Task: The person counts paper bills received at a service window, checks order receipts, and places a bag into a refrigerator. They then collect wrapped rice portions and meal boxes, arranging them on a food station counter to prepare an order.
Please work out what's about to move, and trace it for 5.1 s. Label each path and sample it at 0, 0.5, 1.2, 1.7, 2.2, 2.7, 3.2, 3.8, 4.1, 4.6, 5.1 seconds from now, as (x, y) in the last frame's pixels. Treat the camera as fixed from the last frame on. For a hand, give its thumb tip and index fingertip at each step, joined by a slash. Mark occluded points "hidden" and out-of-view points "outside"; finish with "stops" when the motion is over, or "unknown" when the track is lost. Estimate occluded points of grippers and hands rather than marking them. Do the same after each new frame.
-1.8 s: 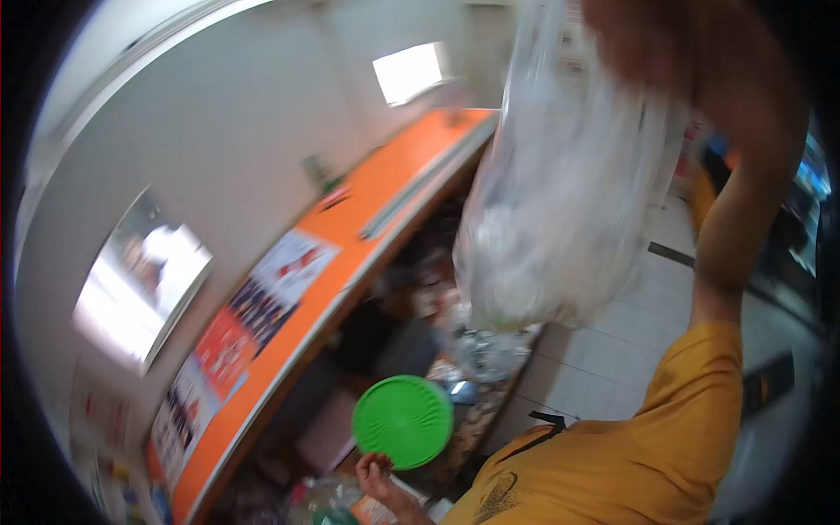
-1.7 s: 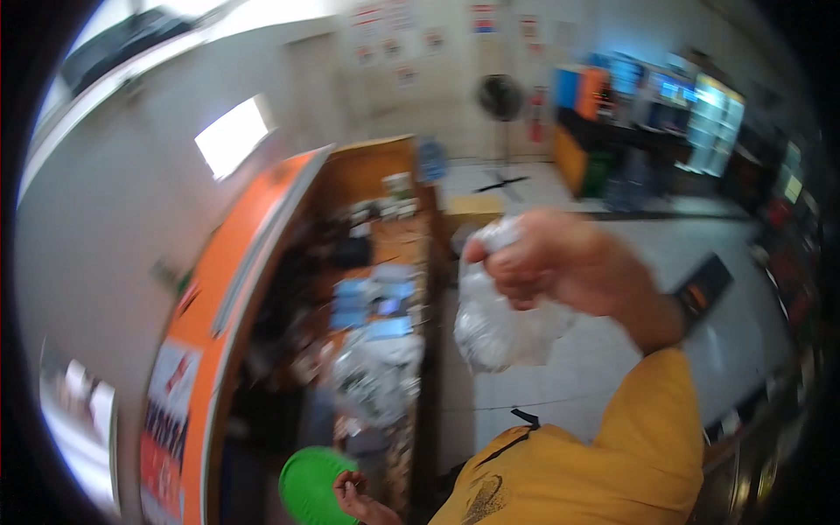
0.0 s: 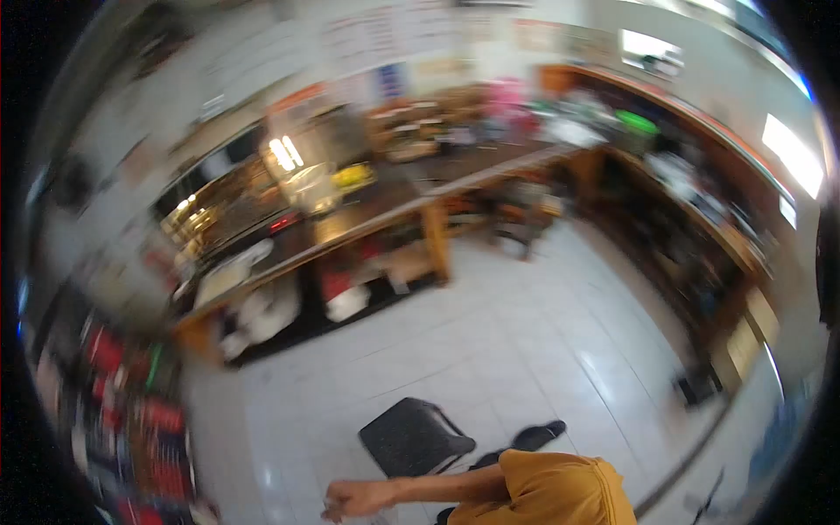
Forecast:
clear plastic bag of bottles: hidden (551, 396) (694, 248) (659, 152) (625, 93) (610, 70) (617, 78) (623, 96) (621, 103) stops
purple banknote: hidden hidden hidden (649, 86) (649, 86) (649, 86) (649, 86) (649, 86) (648, 86) (648, 84) (636, 105)

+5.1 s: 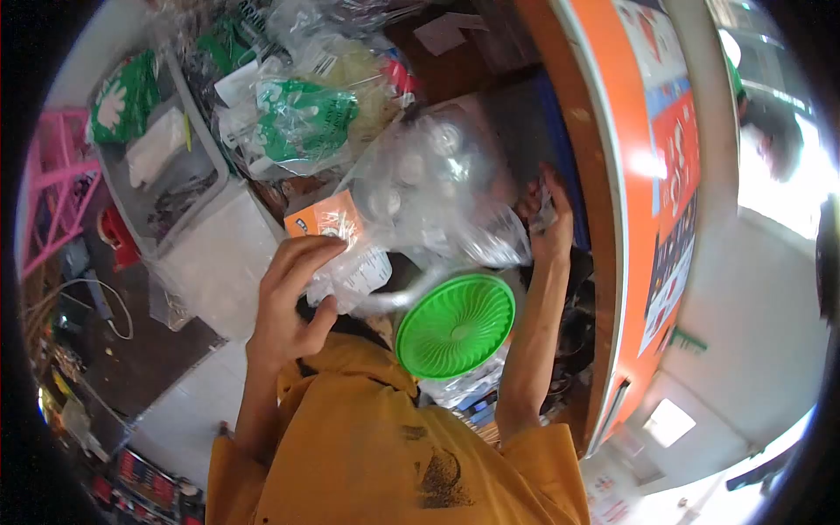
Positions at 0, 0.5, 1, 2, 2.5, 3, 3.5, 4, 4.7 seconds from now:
purple banknote: (543, 210) (508, 33) (459, 53) hidden hidden hidden (433, 264) (423, 301) hidden
clear plastic pouch of cash: hidden outside outside (485, 2) (483, 5) (300, 146) (377, 416) (373, 422) (375, 396)
left hand: (324, 297)/(336, 246) (250, 240)/(250, 217) (278, 176)/(284, 153) (209, 229)/(213, 196) (204, 223)/(210, 190) (296, 130)/(322, 79) (292, 244)/(388, 253) (340, 309)/(389, 272) (338, 322)/(379, 267)
right hand: (546, 178)/(539, 168) (511, 9)/(505, 6) (455, 13)/(445, 13) (503, 16)/(512, 21) (503, 24)/(509, 28) (387, 270)/(355, 244) (420, 317)/(427, 279) (422, 339)/(418, 341) (391, 355)/(373, 344)

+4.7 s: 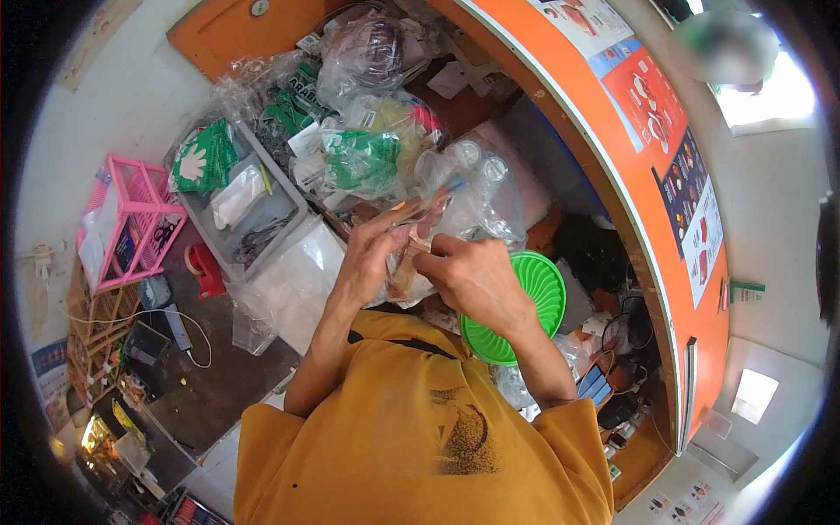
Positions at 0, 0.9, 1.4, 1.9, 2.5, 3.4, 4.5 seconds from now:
purple banknote: hidden (673, 141) (670, 115) (694, 207) (675, 208) (671, 213) (484, 226)
clear plastic pouch of cash: (417, 230) (406, 221) (401, 211) (404, 208) (408, 218) (399, 213) (445, 203)
tan banknote: (419, 243) (691, 103) (664, 89) (717, 99) stops
left hand: (399, 232)/(424, 205) (379, 231)/(406, 228) (369, 224)/(398, 216) (371, 224)/(398, 215) (374, 230)/(405, 215) (371, 232)/(399, 214) (403, 233)/(421, 180)
right hand: (442, 273)/(427, 259) (658, 118)/(664, 121) (660, 98)/(662, 105) (701, 180)/(702, 176) (681, 185)/(685, 181) (686, 186)/(688, 183) (461, 226)/(466, 209)

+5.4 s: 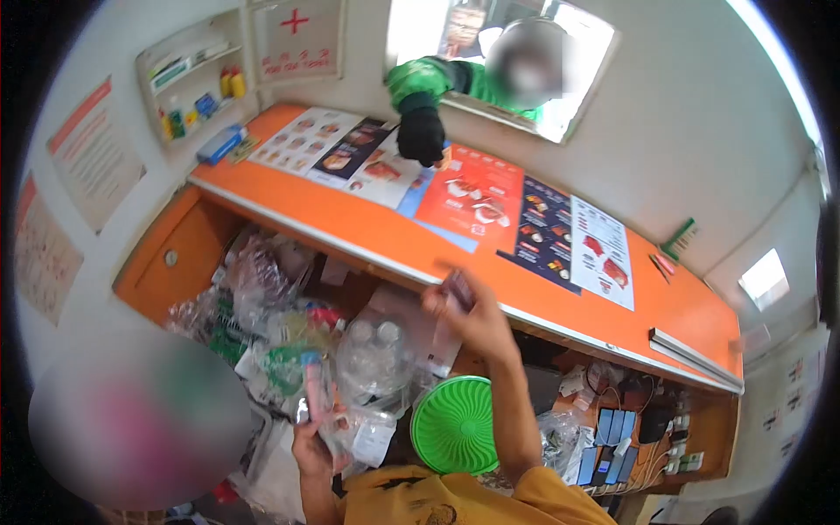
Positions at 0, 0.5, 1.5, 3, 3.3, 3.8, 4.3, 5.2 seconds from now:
purple banknote: (457, 291) (486, 194) (486, 185) (486, 185) (486, 185) (486, 185) (486, 185) hidden
clear plastic pouch of cash: (318, 407) (315, 415) (318, 409) (332, 394) (334, 415) (343, 422) (352, 425) (347, 404)
tan banknote: (454, 184) (454, 184) (454, 184) (357, 430) (374, 422) (359, 440) (388, 418) (366, 431)
left hand: (312, 424)/(321, 388) (299, 432)/(314, 397) (300, 424)/(317, 390) (352, 429)/(323, 387) (323, 437)/(324, 391) (353, 440)/(322, 394) (346, 441)/(327, 390) (376, 445)/(324, 391)
right hand: (427, 307)/(435, 270) (483, 198)/(499, 169) (462, 204)/(451, 187) (359, 409)/(359, 400) (364, 400)/(363, 401) (352, 418)/(352, 409) (364, 411)/(364, 404) (359, 419)/(362, 407)

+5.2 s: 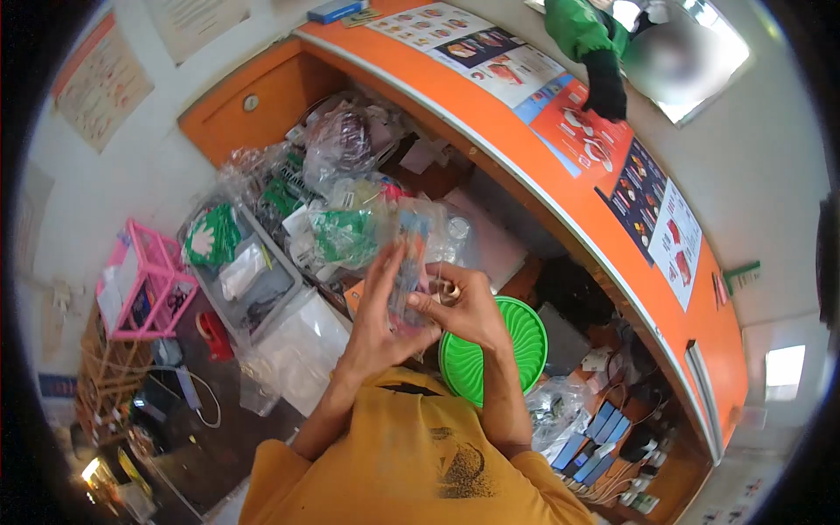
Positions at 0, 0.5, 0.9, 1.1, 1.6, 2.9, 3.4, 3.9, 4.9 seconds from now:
clear plastic pouch of cash: (412, 269) (388, 258) (350, 216) (383, 216) (358, 196) (315, 226) (335, 234) (342, 234) (319, 241)
tan banknote: (444, 290) (499, 252) (565, 342) (535, 333) (407, 156) (310, 211) (334, 209) (353, 219) (365, 211)
left hand: (427, 324)/(393, 246) (359, 248)/(354, 220) (337, 231)/(347, 204) (371, 200)/(376, 191) (358, 187)/(378, 175) (296, 224)/(325, 212) (319, 219)/(329, 210) (325, 220)/(328, 213) (322, 224)/(340, 205)
right hand: (418, 290)/(423, 280) (478, 239)/(474, 237) (574, 328)/(567, 322) (535, 332)/(544, 320) (423, 156)/(424, 153) (320, 205)/(317, 189) (341, 216)/(342, 205) (354, 215)/(360, 208) (366, 199)/(365, 202)

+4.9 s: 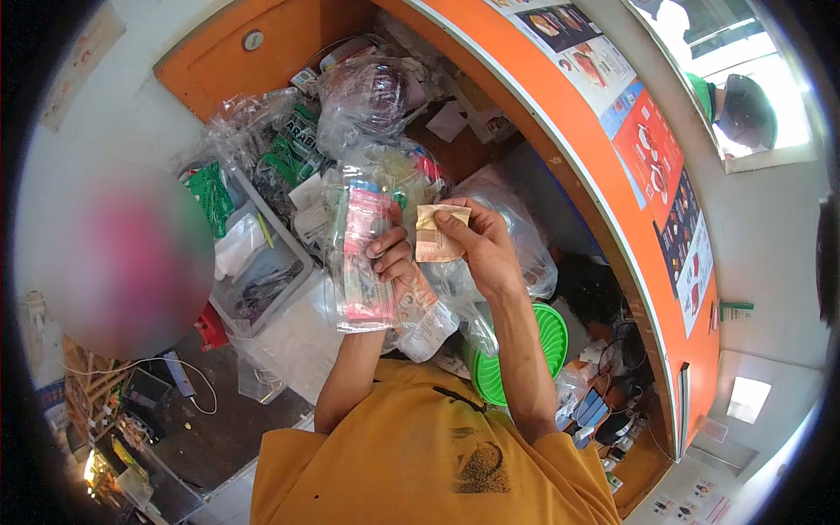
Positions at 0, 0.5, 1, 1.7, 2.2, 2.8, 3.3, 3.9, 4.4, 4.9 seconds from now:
clear plastic pouch of cash: (366, 256) (373, 266) (376, 267) (400, 271) (393, 244) (408, 260) (407, 254) (407, 242) (414, 190) hidden
tan banknote: (441, 232) (444, 252) hidden hidden (402, 264) (415, 263) (424, 248) (428, 238) (439, 179) hidden
left hand: (369, 230)/(396, 210) (373, 243)/(397, 219) (368, 248)/(403, 216) (397, 245)/(409, 221) (393, 246)/(405, 229) (398, 253)/(394, 225) (394, 244)/(391, 219) (398, 236)/(384, 213) (378, 180)/(388, 170) (431, 120)/(434, 116)
right hand: (440, 214)/(435, 213) (448, 244)/(443, 239) (401, 285)/(393, 267) (423, 252)/(426, 239) (405, 252)/(405, 217) (416, 251)/(414, 215) (426, 248)/(432, 212) (433, 250)/(436, 210) (440, 196)/(438, 177) (492, 112)/(496, 99)

